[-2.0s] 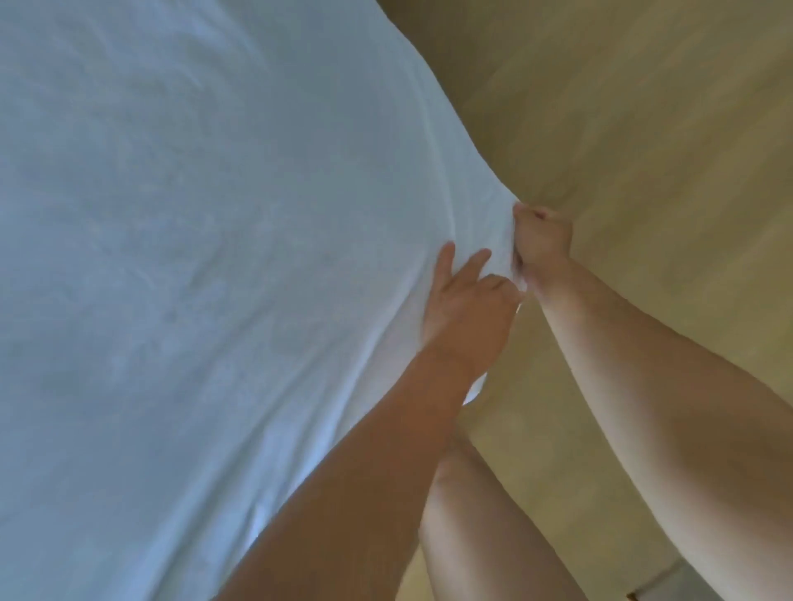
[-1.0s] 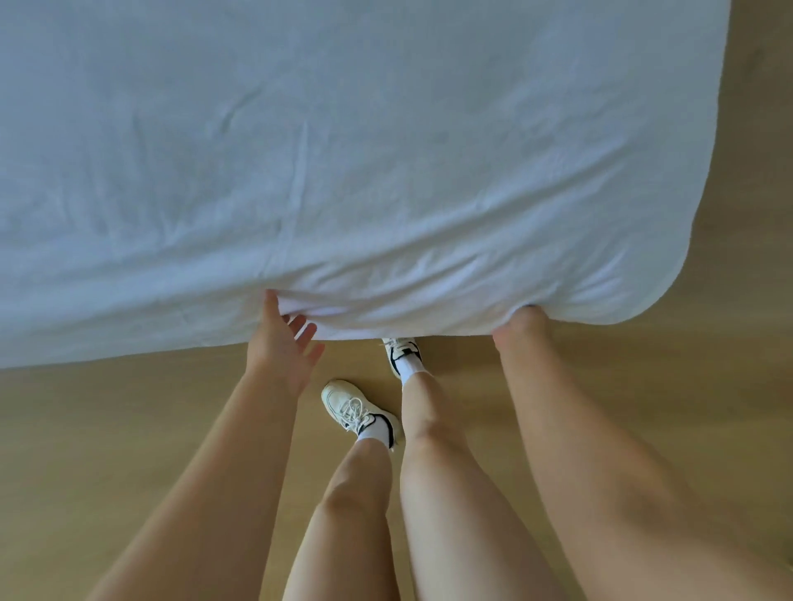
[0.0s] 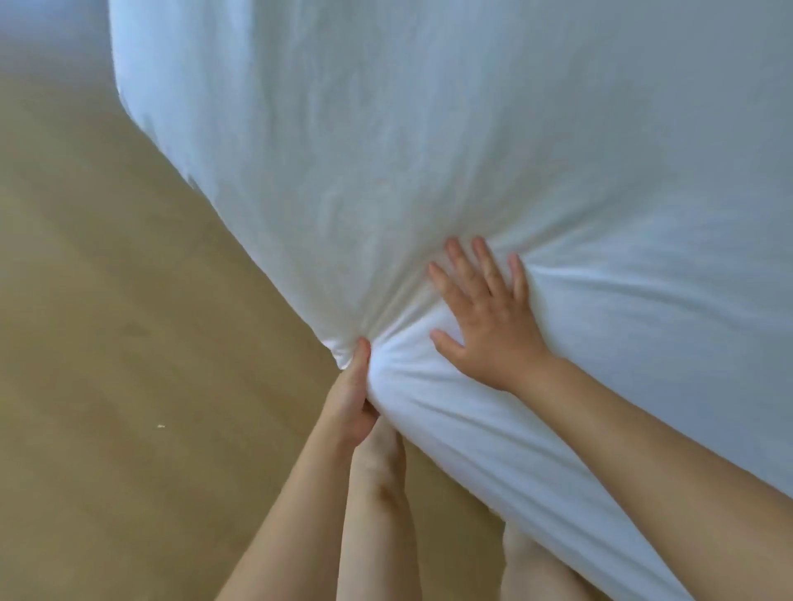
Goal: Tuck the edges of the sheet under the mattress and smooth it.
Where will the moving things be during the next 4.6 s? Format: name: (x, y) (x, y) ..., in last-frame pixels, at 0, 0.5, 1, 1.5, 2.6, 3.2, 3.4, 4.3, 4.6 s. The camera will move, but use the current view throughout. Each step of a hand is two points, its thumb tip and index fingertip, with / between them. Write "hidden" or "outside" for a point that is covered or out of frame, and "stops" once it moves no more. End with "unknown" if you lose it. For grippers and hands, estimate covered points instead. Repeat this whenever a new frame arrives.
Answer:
white bed sheet: (508, 211) (417, 2) outside outside outside outside outside outside outside
left hand: (370, 338)/(401, 342) (145, 46)/(179, 71) outside/(100, 22) outside outside outside outside outside/(145, 12) (165, 14)/(173, 32)
right hand: (436, 335)/(435, 263) (282, 132)/(275, 46) outside outside outside outside outside outside outside

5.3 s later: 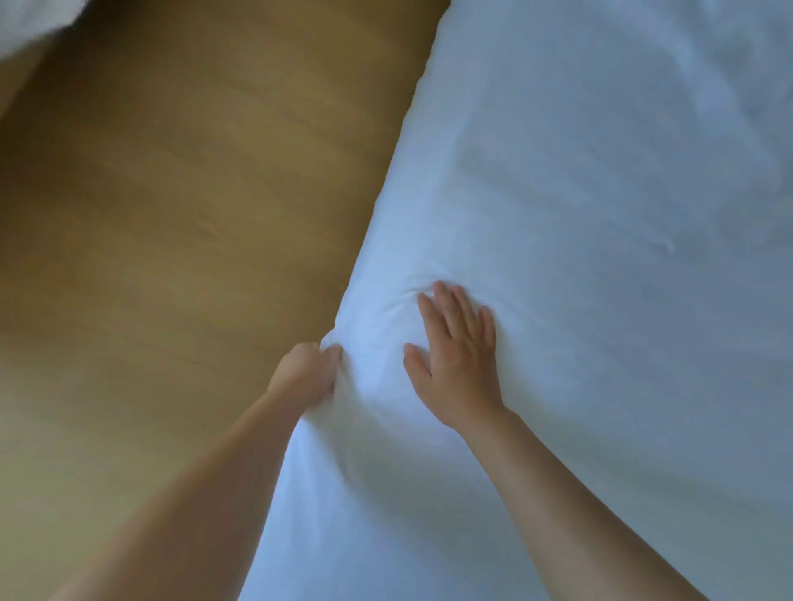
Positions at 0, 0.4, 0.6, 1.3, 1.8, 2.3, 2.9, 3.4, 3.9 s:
white bed sheet: (582, 285) (559, 188) (544, 150) (572, 94) (594, 57) outside outside outside outside
left hand: (329, 342)/(326, 359) (423, 126)/(420, 157) (384, 149)/(383, 172) (457, 48)/(459, 93) (457, 48)/(466, 79) (455, 7)/(445, 27) outside outside outside
right hand: (408, 343)/(421, 290) (422, 188)/(463, 158) (398, 165)/(437, 138) (441, 106)/(474, 83) (486, 46)/(493, 39) outside outside outside outside

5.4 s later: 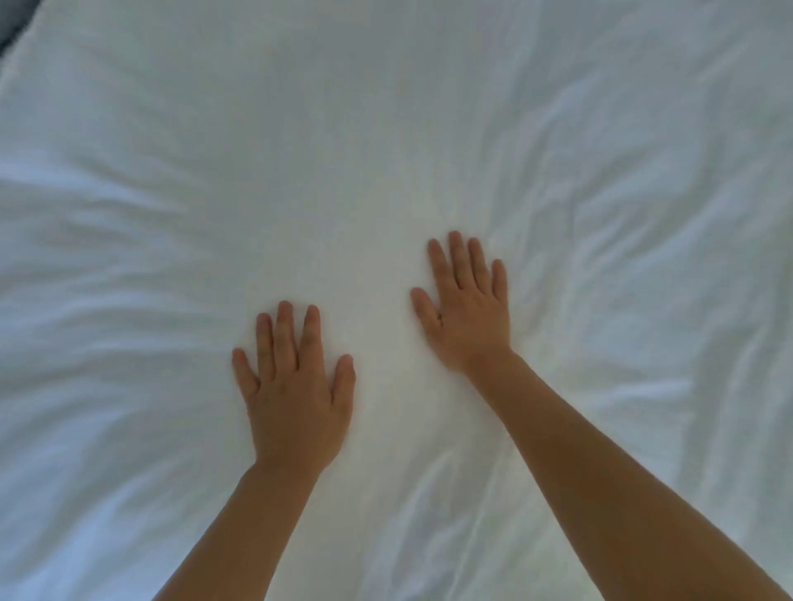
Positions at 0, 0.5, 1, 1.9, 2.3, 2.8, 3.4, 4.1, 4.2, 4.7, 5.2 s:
white bed sheet: (396, 273) (746, 425) outside outside outside outside outside outside outside outside outside
left hand: (342, 360)/(310, 324) outside/(737, 553) outside outside outside outside outside outside outside outside outside
right hand: (416, 289)/(435, 240) outside outside outside outside outside outside outside outside outside outside

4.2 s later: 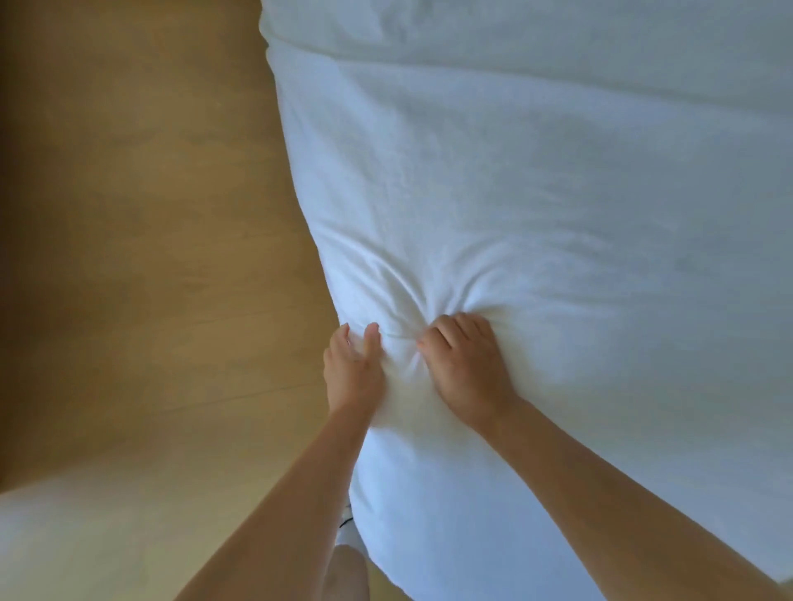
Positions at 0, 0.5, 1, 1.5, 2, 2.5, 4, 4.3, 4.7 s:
white bed sheet: (545, 260) (554, 275) (552, 269) (552, 304) (592, 318) (684, 379) outside outside outside
left hand: (369, 323)/(355, 341) (341, 350)/(355, 359) (326, 389)/(336, 430) (312, 397)/(314, 447) (347, 447)/(351, 446) (586, 560)/(567, 555) (742, 591)/(699, 558) outside outside
right hand: (431, 336)/(433, 348) (425, 333)/(441, 348) (409, 418)/(413, 392) (477, 436)/(472, 441) (482, 509)/(460, 513) (652, 539)/(665, 531) outside outside outside

